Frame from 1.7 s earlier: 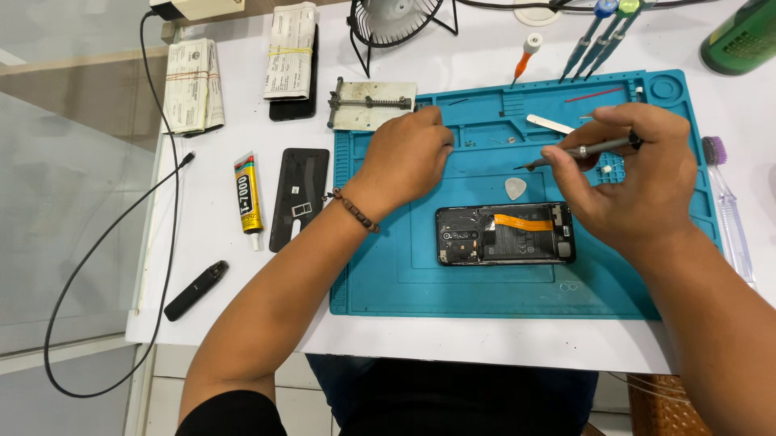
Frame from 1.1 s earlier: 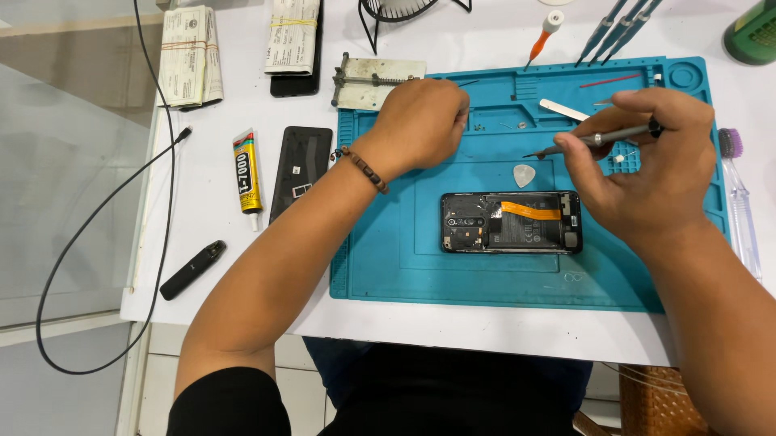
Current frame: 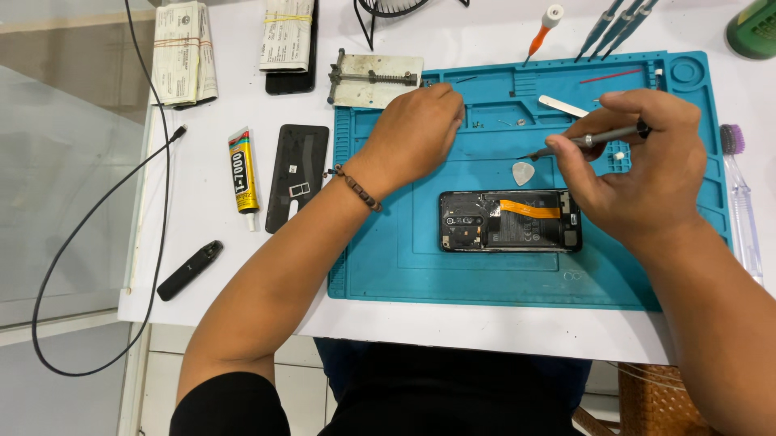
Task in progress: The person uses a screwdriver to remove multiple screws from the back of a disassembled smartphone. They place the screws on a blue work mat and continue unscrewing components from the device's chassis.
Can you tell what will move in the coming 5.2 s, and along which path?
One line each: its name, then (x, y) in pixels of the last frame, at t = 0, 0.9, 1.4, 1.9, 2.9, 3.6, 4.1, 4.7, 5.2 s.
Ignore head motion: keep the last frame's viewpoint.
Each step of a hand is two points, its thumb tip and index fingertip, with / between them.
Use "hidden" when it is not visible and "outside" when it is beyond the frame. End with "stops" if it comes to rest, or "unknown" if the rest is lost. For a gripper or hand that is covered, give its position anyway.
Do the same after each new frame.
silver precision screwdriver: (589, 140) (566, 139) (566, 146) (566, 153) (536, 177) (520, 216) (511, 212) (544, 183) (551, 175)
left hand: (450, 117)/(452, 126) (465, 166)/(465, 131) (463, 166)/(459, 146) (460, 163)/(456, 146) (463, 218)/(460, 182) (464, 241)/(461, 198) (463, 245)/(460, 198) (469, 234)/(472, 204) (474, 219)/(473, 220)
right hand: (555, 141)/(615, 103) (545, 142)/(608, 110) (546, 149)/(610, 119) (541, 157)/(617, 136) (516, 183)/(541, 149) (503, 221)/(502, 213) (494, 221)/(503, 188) (524, 184)/(559, 147) (531, 171)/(572, 141)

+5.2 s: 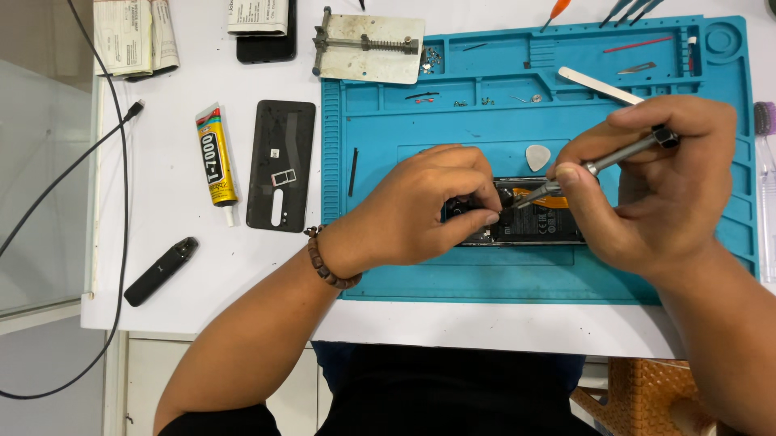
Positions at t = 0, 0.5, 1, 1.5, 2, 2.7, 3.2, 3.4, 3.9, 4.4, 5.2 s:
silver precision screwdriver: (592, 167) (594, 167) (529, 222) (522, 226) hidden hidden hidden hidden hidden hidden hidden
left hand: (493, 215)/(493, 218) (479, 200)/(474, 211) (422, 164)/(410, 166) (470, 239)/(471, 181) (471, 243)/(472, 185) (471, 242)/(470, 188) (472, 242)/(471, 188) (470, 244)/(471, 186) (471, 240)/(470, 187) (473, 243)/(471, 186) (457, 105)/(469, 97)
right hand: (565, 162)/(624, 127) (570, 159)/(628, 126) (506, 222)/(521, 203) (501, 227)/(515, 205) (508, 240)/(512, 234) (490, 265)/(520, 238) (499, 242)/(531, 251) (489, 260)/(520, 244) (497, 239)/(530, 247) (494, 246)/(527, 238) (504, 236)/(535, 244)

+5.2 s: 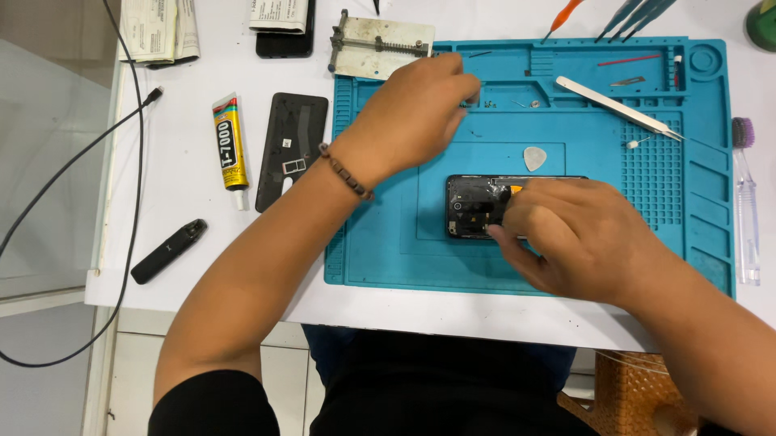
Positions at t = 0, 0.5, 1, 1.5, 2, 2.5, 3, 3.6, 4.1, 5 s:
silver precision screwdriver: hidden hidden hidden (560, 185) (587, 136) (584, 145) (565, 166) (564, 175) (559, 178) (591, 153)
left hand: (458, 107)/(470, 101) (454, 88)/(452, 109) (458, 90)/(457, 97) (445, 149)/(440, 158) (471, 173)/(455, 162) (471, 168)/(454, 151) (467, 157)/(451, 147) (461, 153)/(449, 141) (462, 153)/(445, 143) (455, 154)/(457, 128)
right hand: (499, 224)/(527, 229) (491, 231)/(527, 222) (504, 222)/(529, 225) (532, 179)/(575, 185) (577, 132)/(646, 119) (571, 140)/(641, 128) (548, 182)/(623, 169) (549, 192)/(615, 201) (541, 195)/(604, 208) (569, 154)/(652, 147)

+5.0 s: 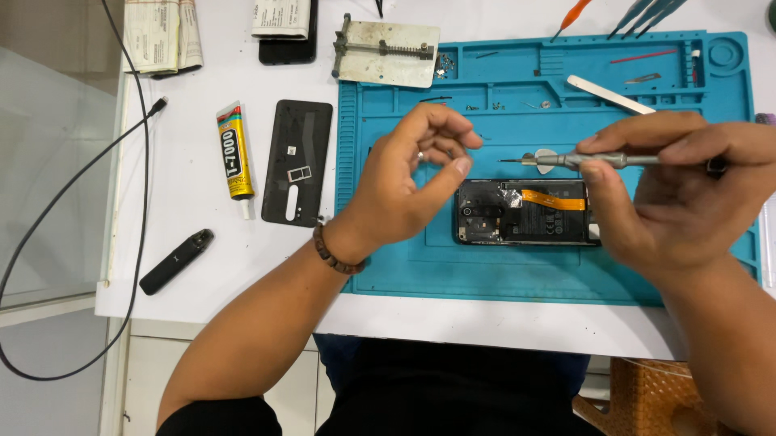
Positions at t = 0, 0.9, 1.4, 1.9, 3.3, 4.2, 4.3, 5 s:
silver precision screwdriver: (612, 160) (551, 184) (537, 191) (540, 190) (533, 191) (535, 193) (534, 194) (598, 144)
left hand: (466, 162)/(469, 135) (481, 215)/(482, 188) (481, 214)/(487, 189) (481, 213)/(486, 188) (480, 107)/(465, 118) (476, 101)/(473, 111) (476, 99)/(474, 108) (481, 148)/(487, 156)
right hand: (588, 161)/(680, 155) (529, 189)/(541, 167) (525, 201)/(532, 177) (506, 192)/(553, 174) (516, 192)/(543, 186) (515, 199)/(530, 196) (514, 198)/(533, 199) (585, 146)/(664, 131)

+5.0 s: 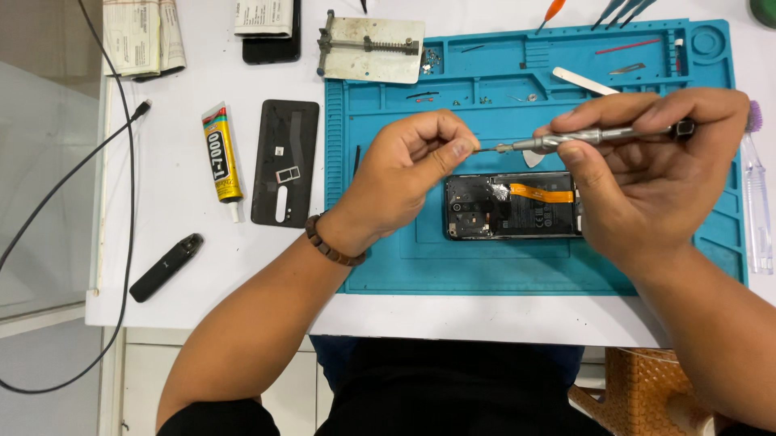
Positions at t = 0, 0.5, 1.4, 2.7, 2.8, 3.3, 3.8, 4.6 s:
silver precision screwdriver: (584, 138) (583, 146) (506, 153) (478, 162) (480, 166) (489, 158) stops
left hand: (469, 144)/(476, 152) (465, 147)/(472, 160) (444, 187)/(433, 174) (453, 236)/(440, 178) (453, 246)/(435, 185) (456, 246)/(438, 185) (457, 245)/(434, 188) (453, 244)/(434, 189)
right hand: (572, 140)/(649, 124) (568, 150)/(652, 141) (493, 166)/(509, 130) (469, 175)/(479, 152) (467, 171)/(486, 158) (456, 172)/(501, 145) (470, 172)/(491, 143) (479, 175)/(498, 157)

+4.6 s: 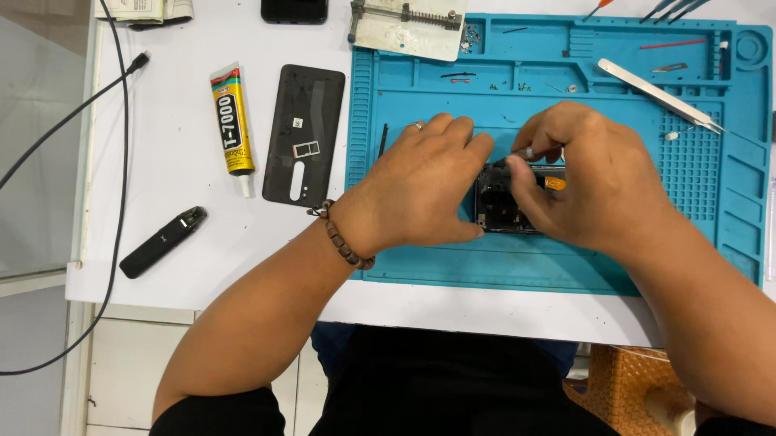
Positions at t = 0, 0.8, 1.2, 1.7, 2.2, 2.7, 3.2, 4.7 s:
silver precision screwdriver: (527, 153) (572, 72) (573, 73) (602, 114) (603, 122) (629, 117) (629, 120) (642, 114)
left hand: (481, 236)/(467, 177) (481, 198)/(459, 160) (478, 151)/(462, 140) (499, 115)/(497, 106) (494, 112)/(496, 114) (497, 116)/(506, 119) (495, 112)/(507, 118) (496, 116)/(502, 122)
right hand: (517, 164)/(543, 147) (561, 70)/(605, 64) (561, 73)/(608, 67) (585, 116)/(670, 124) (583, 127)/(670, 134) (629, 111)/(711, 125) (624, 113)/(708, 126) (631, 105)/(719, 115)

